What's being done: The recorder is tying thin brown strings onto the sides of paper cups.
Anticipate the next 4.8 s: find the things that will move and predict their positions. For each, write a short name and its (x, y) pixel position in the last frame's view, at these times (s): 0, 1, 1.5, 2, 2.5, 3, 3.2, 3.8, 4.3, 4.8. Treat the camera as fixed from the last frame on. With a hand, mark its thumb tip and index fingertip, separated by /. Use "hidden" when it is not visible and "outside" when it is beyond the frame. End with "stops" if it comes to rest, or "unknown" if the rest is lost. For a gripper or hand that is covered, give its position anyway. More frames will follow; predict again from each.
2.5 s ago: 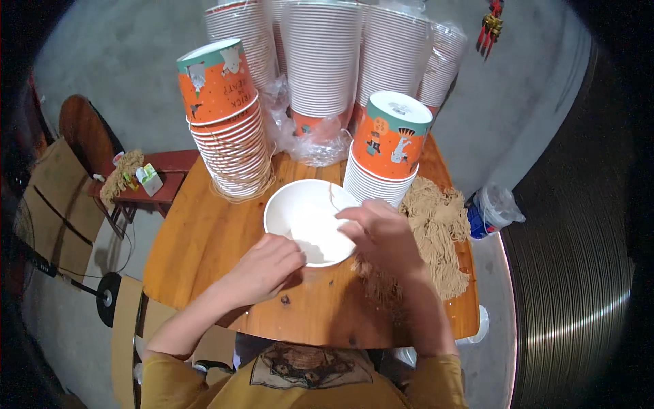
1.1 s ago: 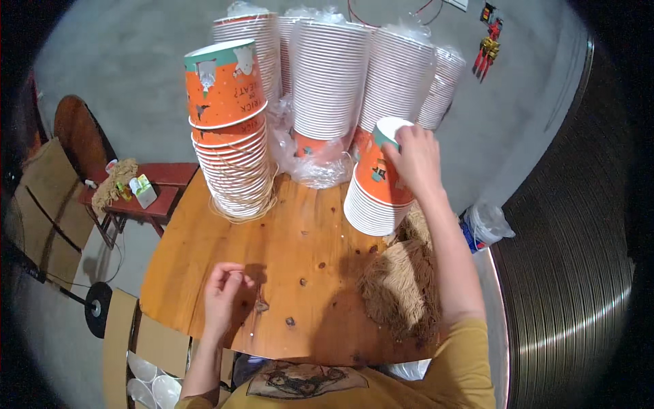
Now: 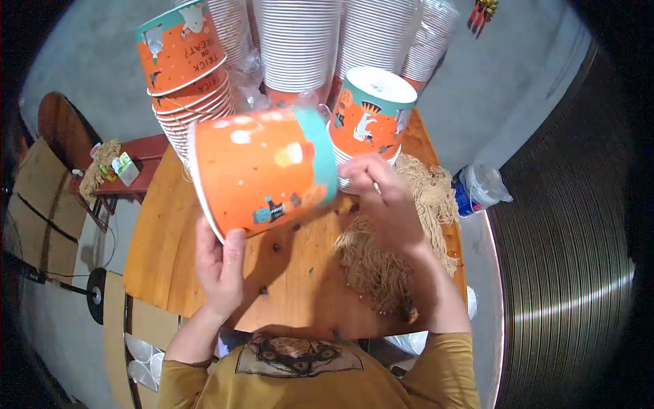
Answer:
orange Halloween paper cup: (264, 172) (258, 205) (257, 207) (257, 207) (263, 194) (248, 230) stops
thin brown string: hidden hidden (324, 263) (294, 272) (306, 245) (306, 238) (293, 250) (294, 262) (293, 265) (296, 257)
left hand: (241, 234)/(229, 200) (302, 254)/(300, 218) (303, 279)/(302, 284) (292, 274)/(283, 274) (280, 240)/(276, 224) (202, 279)/(216, 267) (219, 268)/(231, 254) (287, 262)/(286, 254) (285, 271)/(280, 264) (291, 263)/(280, 261)
right hand: (349, 186)/(355, 179) (353, 216)/(356, 216) (346, 246)/(350, 243) (301, 281)/(298, 269) (317, 253)/(320, 255) (311, 244)/(310, 243) (301, 254)/(300, 252) (298, 269)/(297, 264) (298, 268)/(299, 265) (304, 261)/(303, 255)

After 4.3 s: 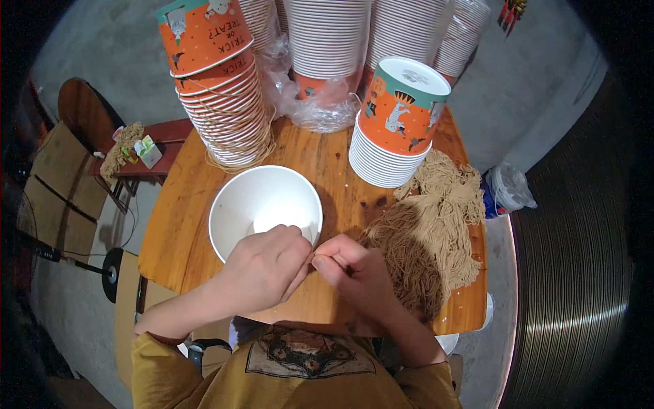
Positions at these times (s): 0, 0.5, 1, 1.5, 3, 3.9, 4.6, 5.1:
orange Halloween paper cup: (266, 214) (266, 214) (266, 203) (255, 215) (254, 207) (247, 214) (264, 207) (264, 207)
thin brown string: (313, 257) (316, 248) (336, 225) (293, 218) (326, 215) (294, 222) (306, 225) (325, 223)
left hand: (304, 262)/(299, 254) (311, 254)/(299, 251) (306, 241)/(310, 210) (239, 234)/(261, 202) (256, 217)/(263, 212) (289, 223)/(287, 228) (289, 207)/(281, 218) (293, 206)/(288, 207)
right hand: (318, 260)/(319, 257) (324, 252)/(324, 247) (340, 229)/(344, 228) (298, 225)/(300, 218) (278, 225)/(281, 222) (298, 229)/(304, 224) (318, 226)/(314, 229) (350, 219)/(353, 216)

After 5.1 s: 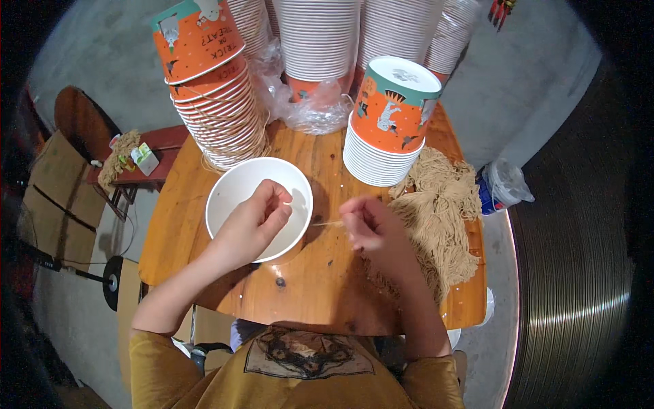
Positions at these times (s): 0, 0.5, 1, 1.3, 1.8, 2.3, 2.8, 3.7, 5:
thin brown string: (322, 223) (341, 228) (339, 236) (347, 262) (341, 237) (325, 264) (322, 263) (324, 287) (302, 230)
left hand: (290, 207)/(285, 209) (336, 246)/(330, 239) (312, 262)/(310, 244) (342, 258)/(342, 251) (338, 250)/(339, 253) (315, 263)/(316, 270) (318, 263)/(309, 272) (327, 291)/(315, 301) (281, 251)/(290, 219)
right hand: (347, 218)/(350, 215) (344, 233)/(347, 219) (352, 241)/(350, 227) (346, 240)/(345, 230) (337, 237)/(337, 228) (351, 239)/(350, 231) (332, 270)/(333, 263) (332, 283)/(331, 280) (306, 238)/(313, 230)

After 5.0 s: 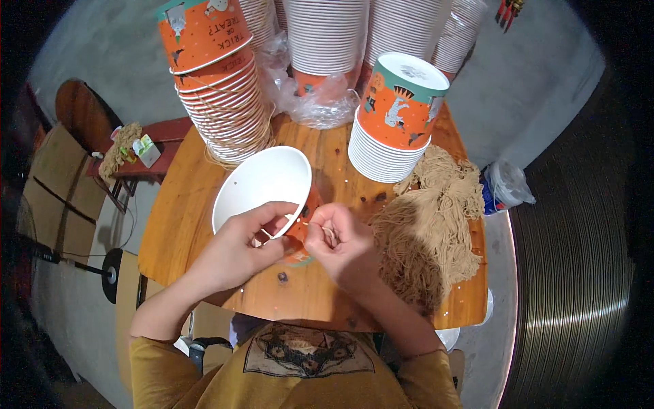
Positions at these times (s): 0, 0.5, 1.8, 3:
orange Halloween paper cup: (268, 202) (268, 203) (291, 208) (296, 209)
thin brown string: (306, 224) (304, 228) (334, 215) (351, 208)
left hand: (285, 245)/(294, 213) (292, 247)/(301, 217) (334, 226)/(334, 215) (344, 232)/(343, 239)
right hand: (310, 233)/(317, 224) (308, 230)/(315, 224) (336, 214)/(333, 223) (361, 181)/(360, 178)

